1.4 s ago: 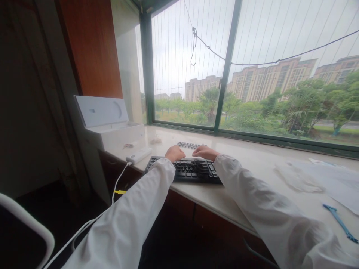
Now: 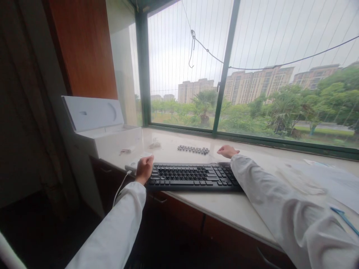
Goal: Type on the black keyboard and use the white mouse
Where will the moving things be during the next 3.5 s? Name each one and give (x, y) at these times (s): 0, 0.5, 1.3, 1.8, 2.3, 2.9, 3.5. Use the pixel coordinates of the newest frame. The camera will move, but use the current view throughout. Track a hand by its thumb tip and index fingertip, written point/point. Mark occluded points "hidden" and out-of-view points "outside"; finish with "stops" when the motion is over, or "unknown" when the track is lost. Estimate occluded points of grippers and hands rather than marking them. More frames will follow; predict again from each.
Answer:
small black keycap: (218, 152) (207, 148) (207, 150) hidden hidden hidden hidden
right hand: (217, 152)/(218, 152) (206, 146)/(206, 147) (201, 143)/(202, 144) (199, 151)/(200, 151) (199, 165)/(199, 164) (198, 168)/(198, 167) (198, 169)/(199, 168)

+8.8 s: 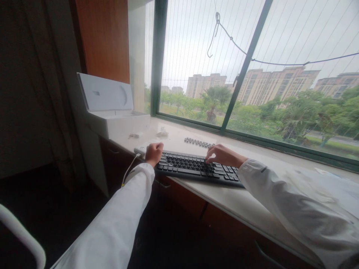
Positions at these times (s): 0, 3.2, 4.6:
left hand: (162, 143)/(160, 152) (162, 144)/(160, 153) (175, 145)/(169, 152)

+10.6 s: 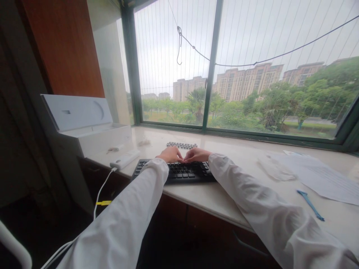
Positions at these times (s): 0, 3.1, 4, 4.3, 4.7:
small black keycap: (183, 161) (185, 156) (200, 149) (205, 144) (197, 143)
left hand: (184, 163)/(182, 159) (179, 159)/(177, 158) (140, 152)/(141, 160) stops
right hand: (185, 163)/(185, 162) (184, 158)/(188, 158) (199, 150)/(207, 151) (205, 144)/(212, 150) (197, 142)/(201, 144)

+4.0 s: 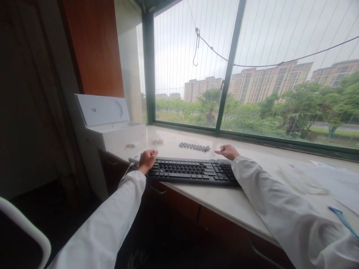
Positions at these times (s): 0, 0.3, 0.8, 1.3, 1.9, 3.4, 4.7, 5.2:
small black keycap: (215, 152) (220, 147) (211, 145) (210, 147) (209, 148) hidden hidden hidden
right hand: (213, 152)/(222, 154) (220, 147)/(227, 154) (210, 145)/(214, 147) unknown

